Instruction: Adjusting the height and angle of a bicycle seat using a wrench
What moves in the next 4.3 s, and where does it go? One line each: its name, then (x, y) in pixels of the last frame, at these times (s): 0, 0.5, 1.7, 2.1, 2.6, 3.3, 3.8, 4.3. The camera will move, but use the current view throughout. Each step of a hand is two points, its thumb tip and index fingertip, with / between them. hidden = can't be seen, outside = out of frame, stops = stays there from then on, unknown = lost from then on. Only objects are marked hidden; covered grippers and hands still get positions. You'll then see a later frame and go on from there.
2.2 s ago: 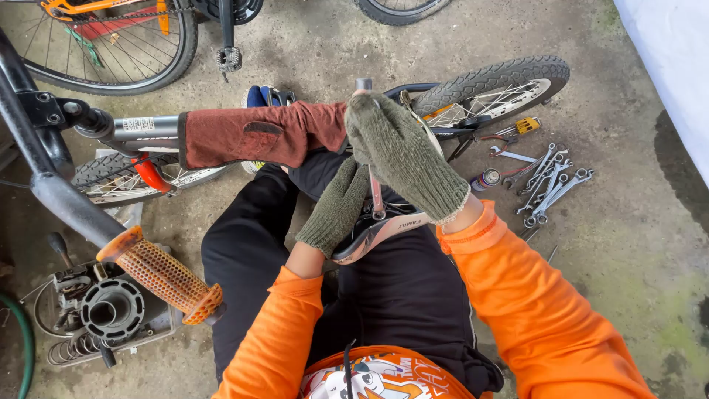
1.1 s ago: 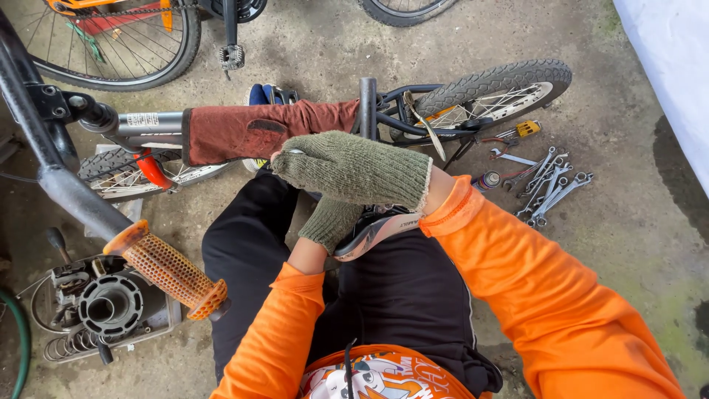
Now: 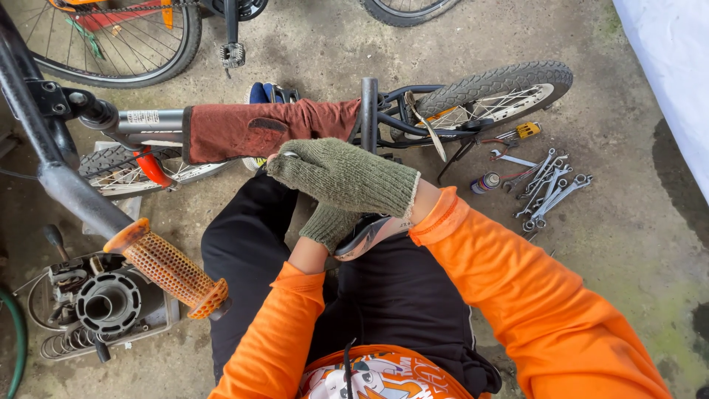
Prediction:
silver offset ring wrench: (290, 155) (374, 203) (451, 197) (400, 207) hidden hidden (285, 169) (382, 185)
left hand: (365, 216)/(375, 190) (373, 194)/(382, 166) (370, 181)/(374, 170) (370, 180)/(372, 168) (377, 177)/(373, 175) (380, 195)/(380, 180) (379, 187)/(386, 181) (385, 188)/(391, 193)
right hand: (296, 185)/(269, 173) (312, 146)/(295, 122) (546, 171)/(518, 172) (406, 136)/(397, 167) (338, 153)/(326, 160) (318, 154)/(309, 156) (290, 193)/(268, 178) (364, 129)/(354, 123)

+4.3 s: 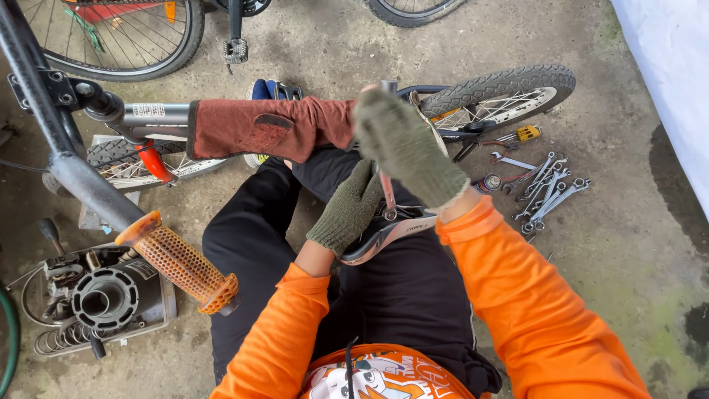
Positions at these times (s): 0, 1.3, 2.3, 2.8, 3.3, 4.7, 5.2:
white bicycle saddle with metal seat post: (387, 235) (383, 234) (382, 244) (387, 243) (388, 242) (376, 239) (361, 231)
silver offset ring wrench: (385, 184) hidden hidden (432, 186) (439, 199) (487, 216) (494, 211)
left hand: (388, 187)/(393, 192) (392, 187)/(377, 162) (395, 199)/(385, 166) (385, 190)/(382, 176) (384, 188)/(383, 182) (367, 174)/(344, 151) (369, 187)/(354, 162)
right hand: (368, 128)/(359, 123) (389, 152)/(372, 173) (317, 163)/(318, 177) (504, 119)/(477, 139) (533, 154)/(493, 165) (452, 210)/(448, 196) (448, 208)/(443, 183)

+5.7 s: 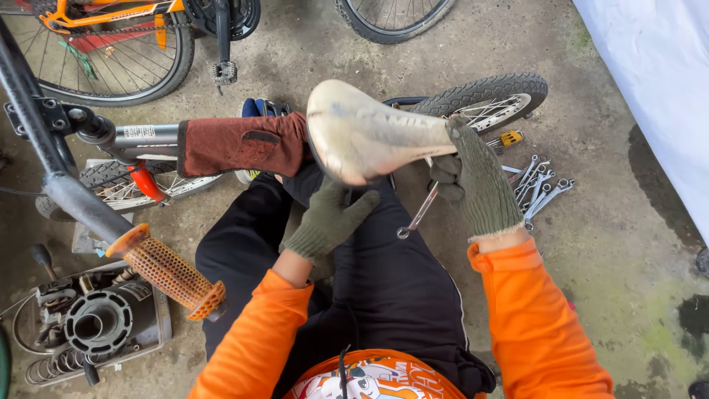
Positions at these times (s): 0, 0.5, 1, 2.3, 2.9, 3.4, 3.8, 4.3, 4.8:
white bicycle saddle with metal seat post: (371, 133) (392, 96) (379, 97) (366, 137) (370, 150) (384, 142) (380, 136) (367, 145) (367, 150)
silver offset ring wrench: (427, 203) (435, 214) (443, 242) (419, 226) (424, 231) (420, 214) (439, 222) (417, 222) (414, 232)
left hand: (370, 196)/(361, 175) (381, 181)/(370, 174) (380, 184)/(371, 215) (377, 207)/(382, 227) (381, 216)/(378, 229) (387, 216)/(392, 239) (397, 220)/(394, 219) (374, 221)/(391, 232) (370, 212)/(395, 227)
right hand: (463, 113)/(455, 156) (491, 154)/(459, 161) (471, 253)/(452, 227) (422, 279)/(411, 268) (433, 277)/(424, 274) (414, 258)/(419, 224) (431, 257)/(440, 228) (425, 286)/(425, 249) (420, 292)/(410, 258)

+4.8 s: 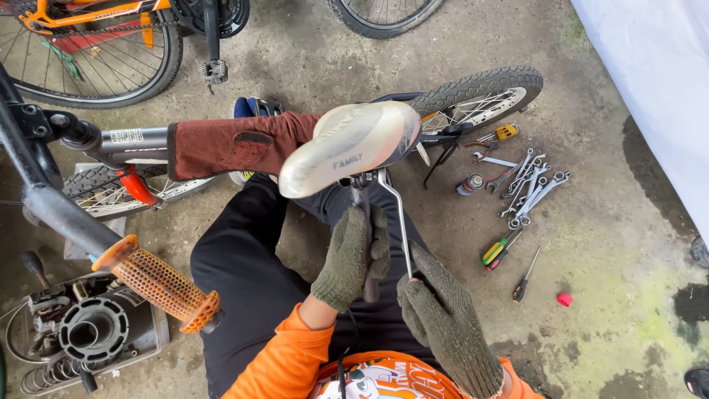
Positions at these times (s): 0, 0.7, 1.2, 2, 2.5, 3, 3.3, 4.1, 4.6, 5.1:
white bicycle saddle with metal seat post: (352, 146) (354, 143) (360, 135) (347, 122) (341, 140) (347, 146) (344, 135) (358, 132) (350, 127) (353, 133)
silver offset ring wrench: (402, 227) (405, 231) (408, 224) (409, 196) (407, 221) (419, 243) (397, 221) (408, 201) (421, 213) (414, 220)
left hand: (357, 208)/(383, 223) (370, 211)/(371, 218) (370, 207)/(378, 216) (350, 198)/(371, 211) (362, 207)/(365, 209) (361, 208)/(359, 209) (363, 202)/(370, 211) (350, 208)/(372, 221) (370, 205)/(373, 217) (373, 209)/(371, 223)
right hand: (409, 287)/(399, 254) (410, 283)/(399, 271) (408, 277)/(403, 245) (422, 252)/(417, 225) (420, 273)/(411, 266) (432, 284)/(422, 261) (403, 274)/(393, 238) (428, 246)/(428, 217) (429, 264)/(417, 243) (422, 273)/(410, 249)

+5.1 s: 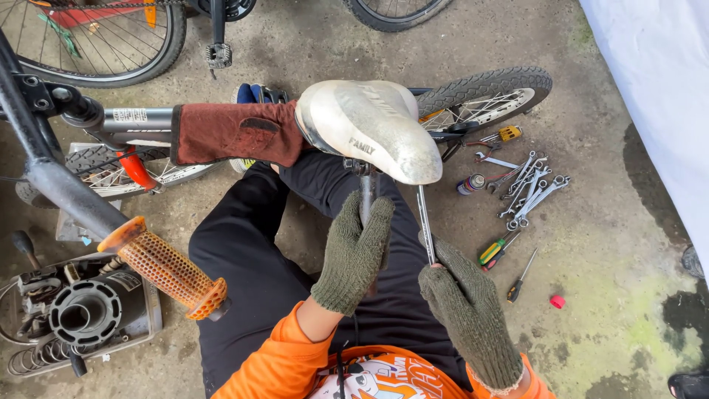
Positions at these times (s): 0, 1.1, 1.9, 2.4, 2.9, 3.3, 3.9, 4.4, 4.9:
white bicycle saddle with metal seat post: (368, 127) (358, 128) (344, 118) (369, 134) (377, 144) (382, 147) (356, 127) (356, 118) (394, 135)
silver offset ring wrench: (424, 219) (428, 231) (419, 210) (431, 204) (439, 198) (438, 199) (392, 215) (429, 223) (433, 203)
left hand: (384, 207)/(381, 221) (371, 200)/(370, 200) (346, 190)/(368, 212) (343, 212)/(381, 226) (357, 218)/(375, 241) (369, 223)/(378, 245) (368, 203)/(371, 218) (371, 204)/(375, 216) (382, 217)/(388, 236)
right hand: (431, 274)/(419, 248) (449, 292)/(435, 235) (431, 266)/(426, 247) (467, 231)/(469, 207) (497, 224)/(485, 190) (493, 230)/(479, 188) (389, 279)/(389, 254) (434, 262)/(435, 248) (451, 229)/(454, 210)

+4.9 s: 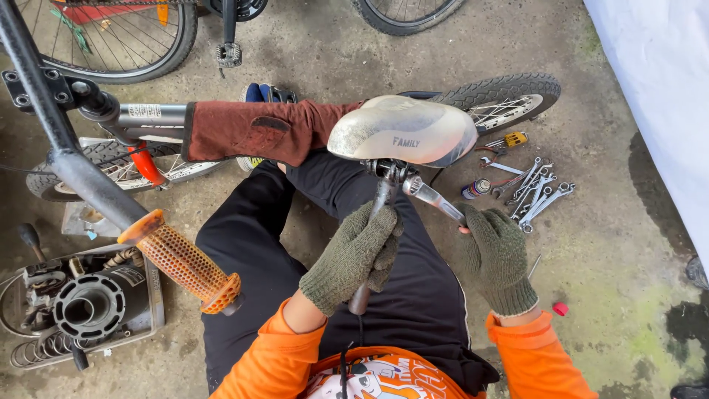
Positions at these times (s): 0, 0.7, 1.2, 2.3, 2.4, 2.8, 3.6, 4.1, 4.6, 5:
white bicycle saddle with metal seat post: (402, 133) (402, 143) (404, 142) (341, 121) (338, 121) (373, 132) (399, 143) (371, 135) (356, 139) (370, 145)
silver offset ring wrench: (439, 202) (442, 197) (440, 198) (424, 213) (430, 215) (428, 209) (437, 199) (402, 203) (392, 214) (416, 218)
left hand: (389, 214)/(395, 233) (383, 216)/(387, 238) (363, 223)/(383, 232) (368, 197)/(368, 203) (364, 198)/(362, 206) (384, 213)/(385, 225) (377, 227)/(391, 242) (381, 208)/(377, 226) (374, 208)/(364, 219) (378, 219)/(377, 228)
right hand: (457, 228)/(459, 209) (473, 230)/(465, 202) (472, 232)/(467, 206) (427, 270)/(407, 250) (429, 273)/(412, 249) (440, 244)/(440, 224) (462, 229)/(456, 200) (402, 250)/(400, 247) (396, 269)/(386, 258) (433, 263)/(438, 240)

